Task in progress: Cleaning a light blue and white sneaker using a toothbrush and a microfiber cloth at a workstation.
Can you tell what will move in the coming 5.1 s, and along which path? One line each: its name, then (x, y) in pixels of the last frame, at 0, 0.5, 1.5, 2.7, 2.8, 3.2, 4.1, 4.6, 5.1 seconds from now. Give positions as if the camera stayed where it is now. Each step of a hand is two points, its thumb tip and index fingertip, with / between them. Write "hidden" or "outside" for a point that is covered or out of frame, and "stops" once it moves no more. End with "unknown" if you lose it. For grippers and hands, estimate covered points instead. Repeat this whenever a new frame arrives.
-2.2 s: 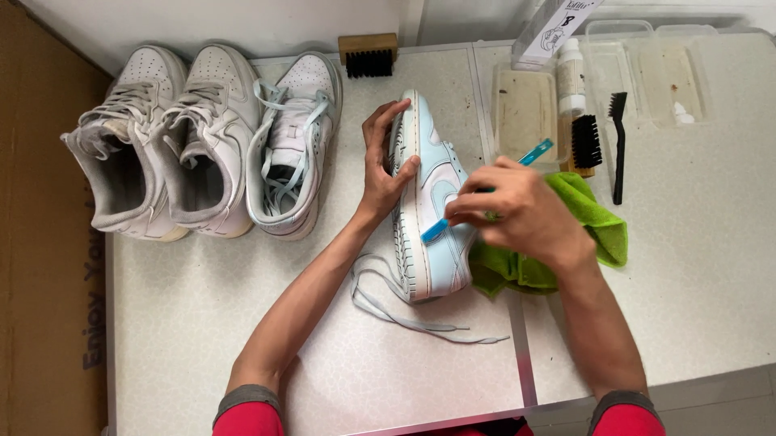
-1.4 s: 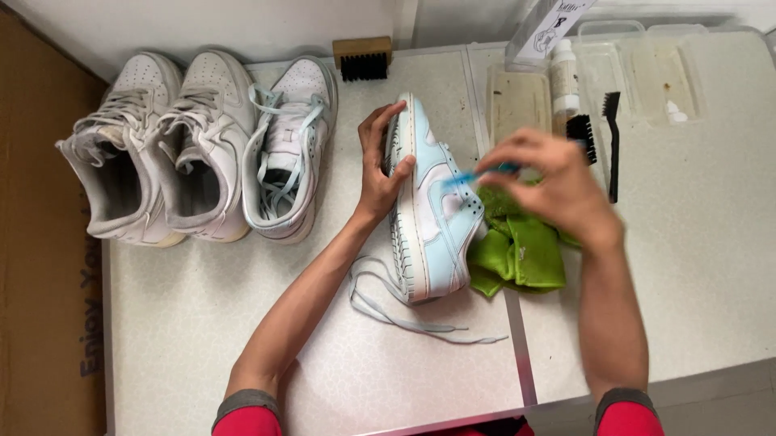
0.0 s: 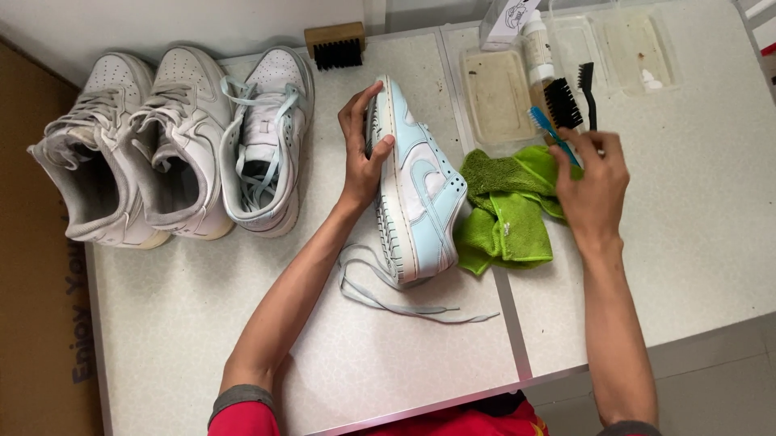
green microfiber cloth: (514, 208) (521, 203) (562, 230) (616, 346) (603, 315) (555, 299) (598, 239) (685, 271) outside
left hand: (394, 137)/(375, 81) (389, 139)/(377, 91) (500, 208)/(506, 187) (548, 395)/(528, 362) (521, 337)/(497, 308) (495, 345)/(478, 288) (394, 185)/(392, 153) (451, 332)/(462, 313) (529, 247)/(509, 182)
right hand: (558, 147)/(562, 130) (501, 232)/(504, 189) (569, 163)/(562, 127) (700, 220)/(704, 176) (671, 201)/(670, 166) (585, 239)/(606, 175) (729, 90)/(757, 71) outside outside

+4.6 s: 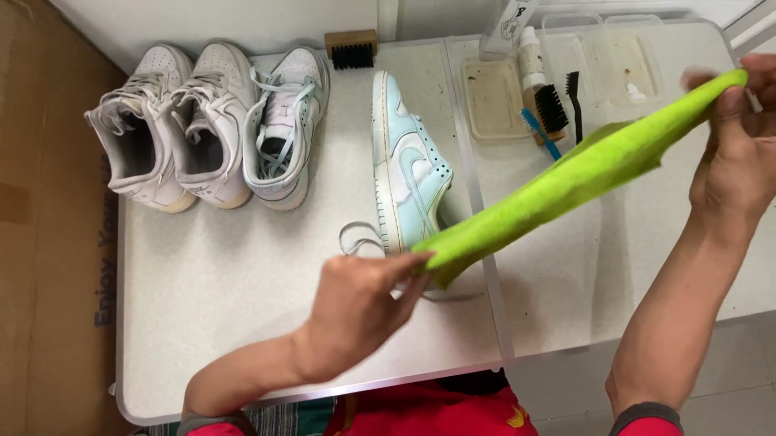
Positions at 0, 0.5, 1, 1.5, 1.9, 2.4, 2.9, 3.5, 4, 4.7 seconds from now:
green microfiber cloth: (582, 173) (655, 120) (541, 226) (609, 125) (551, 239) (524, 234) (540, 207) (409, 154) (414, 169) (439, 206)
left hand: (427, 275)/(437, 259) (500, 209)/(481, 148) (542, 229)/(543, 211) (573, 80)/(581, 70) (541, 309)/(550, 290) (495, 266)/(509, 225) (502, 292)/(499, 292) (384, 109)/(370, 77) (396, 98)/(387, 65) (398, 106)/(386, 71)
right hand: (731, 83)/(750, 65) outside/(765, 95) (534, 283)/(580, 170) (675, 105)/(715, 99) (621, 246)/(617, 234) (523, 212)/(552, 171) (566, 224)/(537, 182) (416, 204)/(376, 128) (422, 200)/(377, 162) (469, 238)/(426, 207)

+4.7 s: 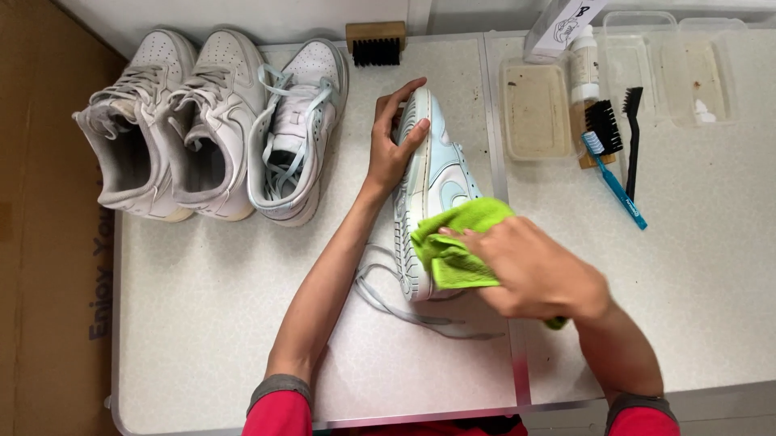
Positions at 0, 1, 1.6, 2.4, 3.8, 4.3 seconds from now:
light blue and white sneaker: (434, 191) (429, 197) (435, 198) (430, 193) (402, 199) (413, 222)
green microfiber cloth: (467, 245) (454, 188) (536, 219) (453, 233) (573, 274) (533, 243)
left hand: (427, 121)/(417, 75) (426, 122)/(423, 83) (421, 120)/(419, 82) (420, 124)/(422, 85) (363, 130)/(388, 72) (440, 138)/(445, 99)
right hand: (499, 288)/(451, 241) (473, 234)/(428, 182) (564, 221)/(519, 206) (464, 297)/(417, 241) (602, 264)/(539, 256) (581, 177)/(593, 171)

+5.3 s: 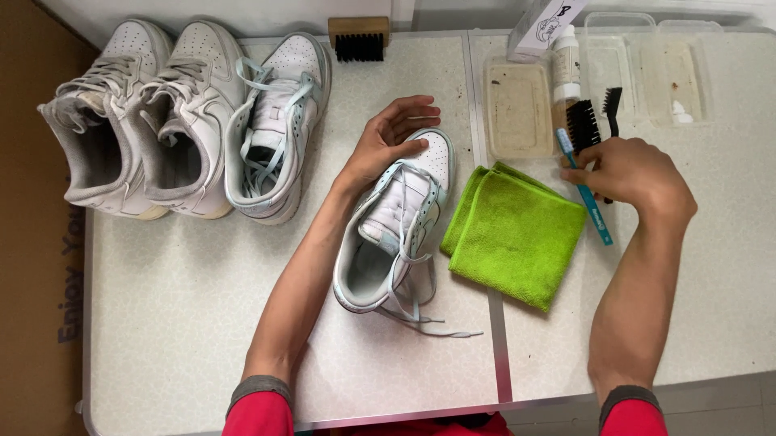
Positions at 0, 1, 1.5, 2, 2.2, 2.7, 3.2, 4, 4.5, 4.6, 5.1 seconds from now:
light blue and white sneaker: (395, 223) (397, 221) (398, 225) (388, 216) (377, 218) (384, 222) (386, 224) (384, 225) (387, 226) (389, 234) (389, 241)
blue toothbrush: (584, 187) (476, 159) (491, 152) (488, 131) (490, 132) (591, 115) (587, 121) (612, 112) (543, 121) (496, 148) (450, 185)
left hand: (429, 144)/(430, 103) (399, 120)/(415, 107) (419, 127)/(433, 114) (399, 110)/(422, 90) (402, 123)/(433, 112) (410, 135)/(445, 131) (411, 133)/(446, 132) (419, 133)/(410, 154) (402, 109)/(445, 123) (393, 106)/(452, 129) (358, 98)/(439, 103)
right hand: (559, 172)/(573, 175) (462, 148)/(461, 177) (465, 139)/(470, 163) (488, 125)/(468, 155) (477, 127)/(467, 155) (564, 98)/(558, 86) (564, 108)/(557, 99) (591, 95)/(585, 84) (532, 119)/(538, 109) (487, 144)/(491, 140) (439, 188)/(450, 186)

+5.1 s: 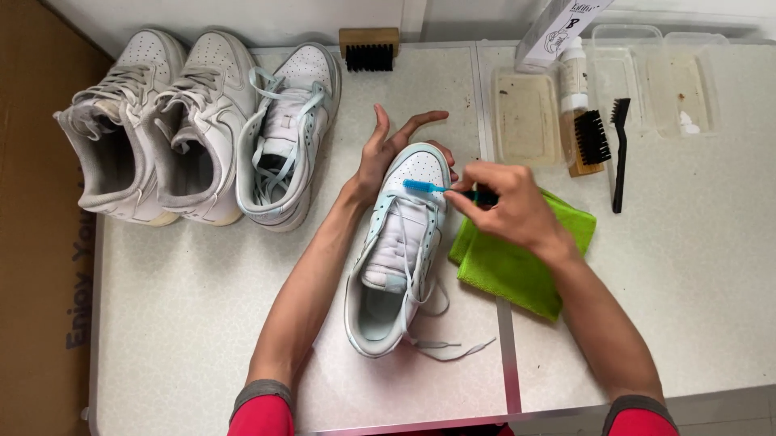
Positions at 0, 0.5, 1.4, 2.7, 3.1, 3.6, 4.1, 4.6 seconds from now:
blue toothbrush: (468, 194) (481, 176) (471, 186) (493, 167) (502, 168) (498, 172) (506, 184) (504, 203)
left hand: (368, 107)/(448, 113) (389, 117)/(446, 108) (418, 139)/(433, 90) (421, 125)/(444, 108) (421, 125)/(446, 116) (436, 143)/(462, 126) (430, 130)/(465, 139) (428, 136)/(469, 176)
right hand: (448, 196)/(459, 194) (454, 178)/(464, 182) (440, 191)/(455, 194) (461, 169)/(464, 167) (473, 172)/(479, 174) (465, 181)/(471, 178) (479, 198)/(483, 195) (484, 226)/(483, 221)

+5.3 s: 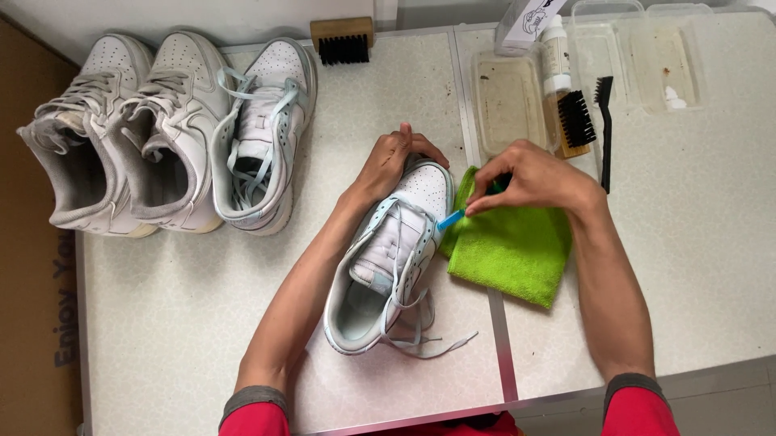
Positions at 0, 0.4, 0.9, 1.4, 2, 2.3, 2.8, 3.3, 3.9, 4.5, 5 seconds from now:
blue toothbrush: (492, 191) (496, 185) (498, 178) (484, 170) (473, 192) (478, 187) (463, 190) (450, 194) (467, 198) (562, 153) (573, 170)
left hand: (404, 123)/(447, 166) (404, 121)/(447, 166) (404, 121)/(447, 166) (403, 122)/(446, 164) (406, 123)/(445, 165) (406, 123)/(445, 165) (406, 123)/(445, 165) (407, 123)/(442, 163) (409, 127)/(446, 165) (401, 123)/(443, 162) (385, 108)/(427, 122)
right hand: (467, 218)/(470, 209) (475, 206)/(480, 197) (476, 194)/(481, 189) (458, 182)/(467, 184) (445, 207)/(455, 210) (453, 197)/(466, 198) (441, 202)/(441, 202) (426, 205)/(428, 197) (445, 210)/(452, 210) (558, 166)/(558, 155) (489, 245)/(516, 170)

